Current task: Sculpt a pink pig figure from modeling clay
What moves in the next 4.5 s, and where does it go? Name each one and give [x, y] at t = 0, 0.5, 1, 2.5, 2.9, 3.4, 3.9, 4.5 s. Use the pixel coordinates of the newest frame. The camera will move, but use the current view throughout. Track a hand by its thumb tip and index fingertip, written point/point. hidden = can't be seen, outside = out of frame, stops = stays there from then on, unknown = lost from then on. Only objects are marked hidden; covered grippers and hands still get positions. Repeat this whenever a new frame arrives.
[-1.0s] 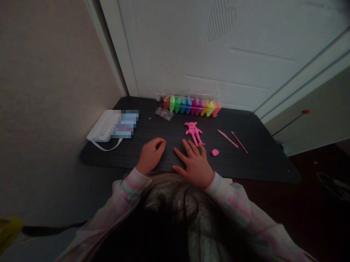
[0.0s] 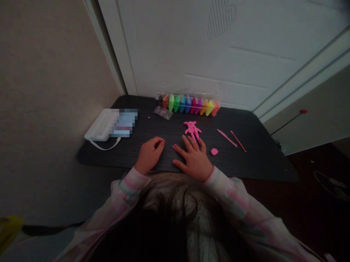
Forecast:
thin pink clay strip: [174, 148] [173, 151] [172, 154] hidden [173, 149] hidden hidden [172, 152]
left hand: [164, 142]/[167, 144] [164, 142]/[167, 144] [164, 143]/[167, 145] [164, 143]/[166, 145] [164, 142]/[166, 144] [164, 142]/[166, 144] [164, 143]/[166, 144] [169, 149]/[172, 148]
right hand: [172, 165]/[173, 149] [171, 168]/[171, 150] [170, 170]/[168, 151] [167, 165]/[167, 149] [167, 163]/[169, 146] [164, 166]/[166, 148] [168, 163]/[169, 146] [174, 154]/[174, 154]

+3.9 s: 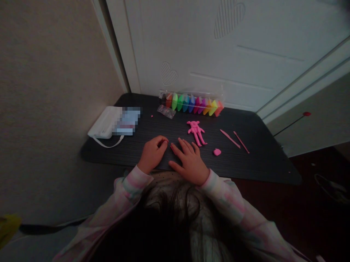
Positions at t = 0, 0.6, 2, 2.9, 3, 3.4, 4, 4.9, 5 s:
left hand: [166, 142]/[169, 143] [171, 148]/[174, 147] [176, 152]/[177, 152] [167, 142]/[171, 142] [167, 142]/[170, 142] [166, 141]/[169, 142] [158, 138]/[160, 136] stops
right hand: [170, 163]/[171, 145] [177, 154]/[176, 153] [185, 156]/[184, 156] [180, 155]/[176, 145] [181, 152]/[178, 146] [175, 155]/[180, 156] [168, 138]/[169, 138] [164, 140]/[167, 139] [161, 142]/[162, 141]

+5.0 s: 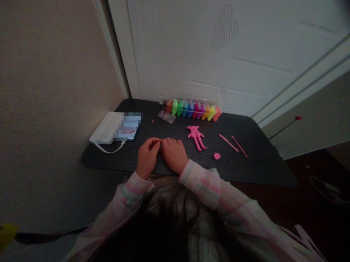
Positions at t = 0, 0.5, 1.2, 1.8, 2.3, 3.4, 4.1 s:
left hand: [159, 143]/[161, 142] [156, 142]/[153, 136] stops
right hand: [162, 147]/[163, 145] [162, 147]/[164, 145] [175, 143]/[175, 144] [167, 147]/[168, 147] [168, 148]/[169, 147] [174, 154]/[179, 157] [168, 139]/[170, 139]

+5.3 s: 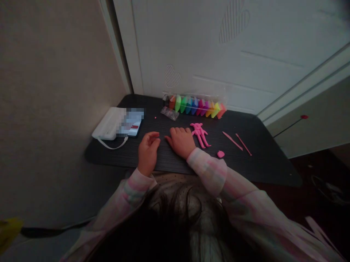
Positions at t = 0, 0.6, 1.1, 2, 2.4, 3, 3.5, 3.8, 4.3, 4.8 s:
thin pink clay strip: hidden hidden [178, 153] [177, 152] [171, 153] [175, 150] [176, 152] [178, 153] [180, 155] hidden
right hand: [167, 137]/[172, 134] [168, 136]/[173, 134] [179, 135]/[182, 137] [172, 143]/[177, 146] [170, 147]/[175, 149] [173, 149]/[178, 149] [175, 134]/[177, 137] [169, 139]/[171, 139] [171, 137]/[174, 138] [167, 139]/[171, 142]

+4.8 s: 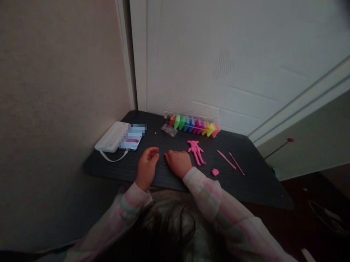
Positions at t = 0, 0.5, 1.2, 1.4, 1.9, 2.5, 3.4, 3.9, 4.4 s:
thin pink clay strip: hidden hidden hidden [178, 168] hidden hidden [172, 163] [180, 162] [180, 162]
left hand: [159, 154]/[159, 150] [159, 154]/[159, 150] [159, 154]/[158, 150] [159, 155]/[159, 150] [159, 154]/[159, 150] [159, 155]/[159, 150] [159, 155]/[159, 150] [160, 155]/[160, 151] [168, 157]/[169, 152]
right hand: [167, 155]/[170, 158] [165, 156]/[168, 159] [167, 154]/[170, 158] [170, 152]/[173, 156] [168, 154]/[171, 157] [166, 154]/[170, 157] [170, 155]/[174, 158] [184, 150]/[186, 151] [183, 164]/[182, 165]

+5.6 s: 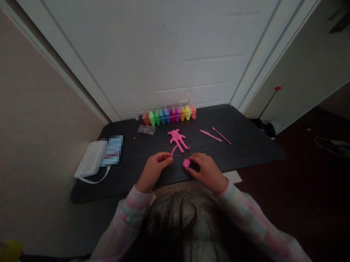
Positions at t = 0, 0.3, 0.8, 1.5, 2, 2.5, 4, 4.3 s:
thin pink clay strip: [173, 151] [171, 153] [176, 167] [175, 176] [174, 179] stops
small pink clay lump: [186, 163] [179, 168] [177, 168] stops
left hand: [174, 159]/[173, 157] [169, 161]/[170, 158] [172, 169]/[171, 166] [168, 183]/[168, 172] [169, 183]/[167, 169] [169, 183]/[166, 170] [172, 186]/[172, 169] [169, 186]/[167, 168]
right hand: [187, 168]/[187, 161] [180, 170]/[180, 159] [175, 170]/[173, 167] [182, 179]/[180, 177] [177, 182]/[175, 179] [178, 183]/[176, 181] [180, 184]/[177, 182] [181, 184]/[177, 180]

